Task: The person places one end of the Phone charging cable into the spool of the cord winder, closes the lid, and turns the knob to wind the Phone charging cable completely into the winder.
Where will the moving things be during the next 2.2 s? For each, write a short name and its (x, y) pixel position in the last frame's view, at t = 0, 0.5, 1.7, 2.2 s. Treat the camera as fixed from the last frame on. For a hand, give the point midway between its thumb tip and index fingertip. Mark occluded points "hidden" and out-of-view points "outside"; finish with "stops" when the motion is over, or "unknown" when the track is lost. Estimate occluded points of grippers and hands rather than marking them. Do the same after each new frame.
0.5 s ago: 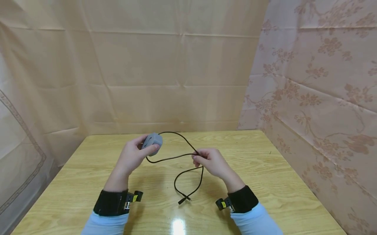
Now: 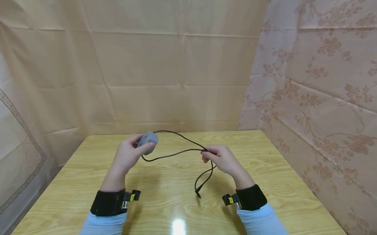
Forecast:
gray round cord winder: (148, 142) (140, 140) (137, 145) (146, 150)
black phone charging cable: (194, 149) (195, 148) (192, 156) (189, 171)
left hand: (151, 138) (141, 136) (140, 140) (148, 145)
right hand: (202, 155) (211, 154) (218, 168) (216, 177)

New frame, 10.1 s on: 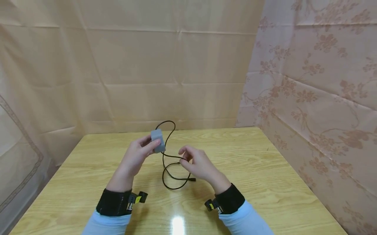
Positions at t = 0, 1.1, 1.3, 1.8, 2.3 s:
gray round cord winder: (158, 141) (164, 153) (163, 151) (156, 142) (148, 141)
black phone charging cable: (178, 157) (182, 160) (184, 157) (188, 151) (190, 146)
left hand: (159, 137) (165, 150) (164, 148) (156, 139) (148, 137)
right hand: (181, 158) (185, 155) (185, 158) (190, 153) (199, 151)

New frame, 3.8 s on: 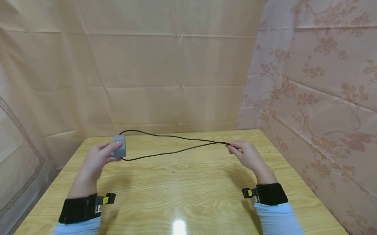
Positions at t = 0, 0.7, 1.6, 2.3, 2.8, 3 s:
gray round cord winder: (120, 146) (119, 149) (120, 150) (116, 148) (118, 149) (127, 152)
black phone charging cable: (183, 150) (183, 153) (184, 154) (184, 153) (183, 163) (183, 178)
left hand: (120, 142) (120, 145) (122, 147) (117, 143) (120, 144) (126, 147)
right hand: (228, 148) (237, 146) (239, 145) (239, 144) (236, 150) (234, 159)

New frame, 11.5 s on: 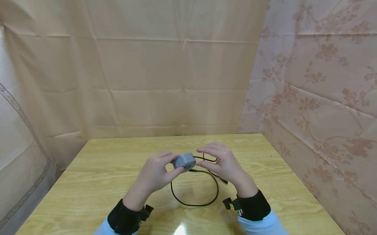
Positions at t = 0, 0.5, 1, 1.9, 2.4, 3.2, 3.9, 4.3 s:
gray round cord winder: (184, 163) (178, 158) (177, 157) (178, 159) (183, 163) (186, 169) (186, 167) (184, 163)
black phone charging cable: (209, 174) (206, 173) (206, 174) (206, 174) (206, 176) (216, 189) (203, 181) (192, 198)
left hand: (183, 163) (176, 157) (172, 154) (173, 156) (179, 160) (184, 164) (182, 162) (182, 159)
right hand: (197, 158) (203, 153) (206, 151) (207, 151) (194, 162) (189, 171) (187, 167) (188, 163)

